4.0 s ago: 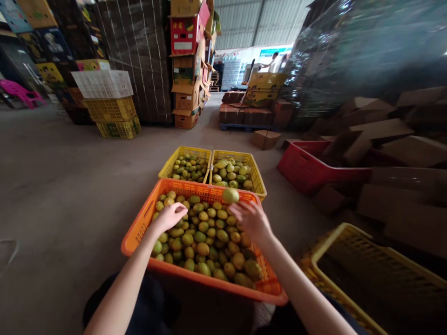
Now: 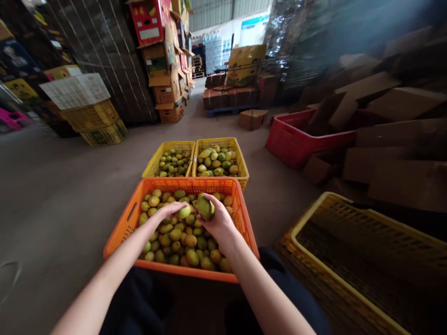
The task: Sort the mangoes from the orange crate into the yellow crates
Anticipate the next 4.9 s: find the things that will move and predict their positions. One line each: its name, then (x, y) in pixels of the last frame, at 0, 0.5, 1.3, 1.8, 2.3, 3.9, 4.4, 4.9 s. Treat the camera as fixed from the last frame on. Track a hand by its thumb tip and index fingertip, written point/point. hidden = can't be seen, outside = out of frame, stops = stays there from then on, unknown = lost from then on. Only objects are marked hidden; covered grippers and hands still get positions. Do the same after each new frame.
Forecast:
yellow-green mango: (184, 212) (163, 205) (169, 206) (163, 215) (163, 215) (170, 217) (164, 194) (166, 194)
large green mango: (205, 207) (192, 222) (194, 213) (191, 219) (191, 219) (179, 223) (189, 202) (195, 192)
left hand: (190, 202)/(190, 209) (159, 197)/(165, 193) (165, 198)/(172, 192) (163, 199)/(167, 204) (164, 200)/(166, 205) unknown
right hand: (204, 194)/(203, 198) (191, 207)/(189, 211) (195, 198)/(188, 202) (189, 202)/(185, 211) (188, 202)/(185, 211) (163, 229)/(166, 204) (188, 207)/(188, 188) (188, 197)/(197, 189)

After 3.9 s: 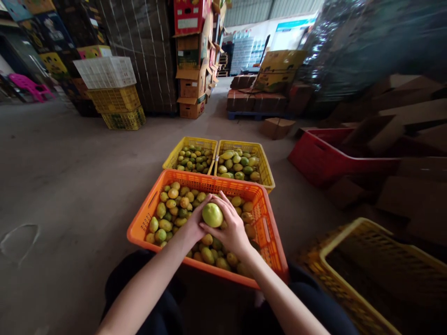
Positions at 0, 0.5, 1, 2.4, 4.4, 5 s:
yellow-green mango: (212, 215) (207, 190) (208, 190) (198, 199) (210, 198) (204, 194)
large green mango: (223, 223) (233, 203) (241, 194) (238, 209) (247, 210) (247, 206)
right hand: (204, 225)/(209, 201) (230, 208)/(235, 189) (235, 198)/(241, 192) (239, 193)/(234, 201) (257, 195)/(248, 201) (254, 194)/(248, 199)

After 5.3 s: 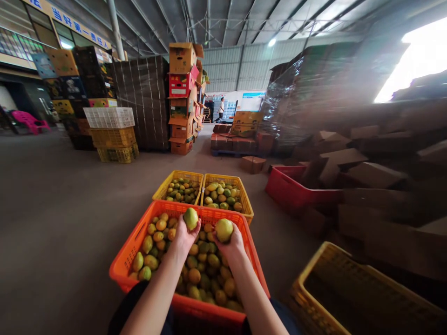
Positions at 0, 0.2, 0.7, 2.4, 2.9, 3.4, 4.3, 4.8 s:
large green mango: (222, 228) (220, 229) (225, 221) (240, 231) hidden hidden hidden hidden
left hand: (185, 213)/(191, 211) (189, 210)/(194, 204) (191, 206)/(197, 198) unknown

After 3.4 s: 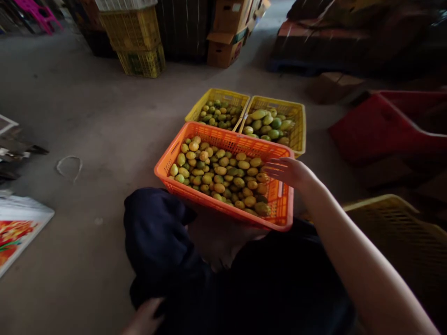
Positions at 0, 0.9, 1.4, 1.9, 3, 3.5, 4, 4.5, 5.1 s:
smooth yellow mango: hidden hidden hidden (222, 171) (182, 138) (186, 136) (194, 139) (196, 138) (219, 142)
left hand: (165, 322)/(174, 305) (192, 255)/(191, 250) unknown
right hand: (278, 162)/(271, 161) (281, 161)/(273, 160) (270, 153)/(264, 156) (267, 152)/(262, 155) (211, 183)/(208, 184) (209, 176)/(210, 175) (209, 176)/(210, 174) (210, 173)/(210, 173) (284, 126)/(273, 130)

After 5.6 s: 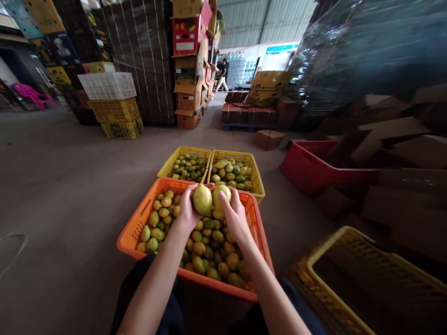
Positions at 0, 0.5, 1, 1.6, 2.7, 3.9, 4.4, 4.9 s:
smooth yellow mango: (203, 199) (198, 199) (199, 196) (210, 206) (204, 195) (198, 196) (193, 193) (197, 197)
large bumpy yellow mango: (221, 197) (217, 201) (222, 199) (228, 197) (227, 200) (226, 202) (236, 198) (228, 201)
left hand: (197, 184)/(209, 181) (194, 182)/(200, 183) (194, 189)/(200, 188) (207, 193)/(213, 197) (197, 183)/(207, 188) (193, 185)/(201, 178) (190, 184)/(197, 174) (191, 188)/(194, 179)

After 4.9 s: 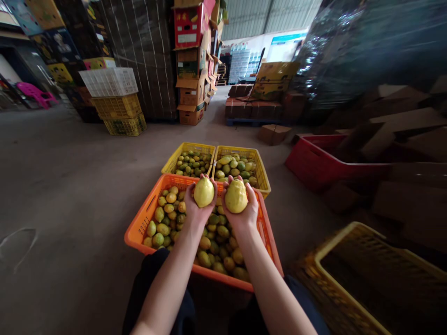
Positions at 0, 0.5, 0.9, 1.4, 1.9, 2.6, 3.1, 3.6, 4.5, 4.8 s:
smooth yellow mango: (204, 193) (204, 194) (204, 194) (208, 197) (208, 197) (207, 194) (210, 197) (216, 200) (198, 195) (197, 189)
large bumpy yellow mango: (236, 196) (231, 197) (236, 195) (237, 196) (236, 196) (229, 195) (233, 197) (238, 194) (217, 198) (228, 197)
left hand: (197, 184)/(201, 175) (194, 185)/(200, 178) (196, 186)/(200, 179) (199, 187)/(203, 181) (198, 187)/(204, 182) (199, 183)/(206, 177) (203, 186)/(207, 179) (207, 189)/(219, 189) (189, 185)/(196, 184) (187, 184)/(191, 177)
right hand: (245, 184)/(241, 178) (236, 186)/(232, 178) (242, 187)/(238, 178) (243, 188)/(240, 181) (242, 188)/(239, 181) (237, 185)/(230, 176) (243, 189)/(236, 181) (240, 195)/(242, 183) (223, 188)/(218, 187) (233, 186)/(233, 187)

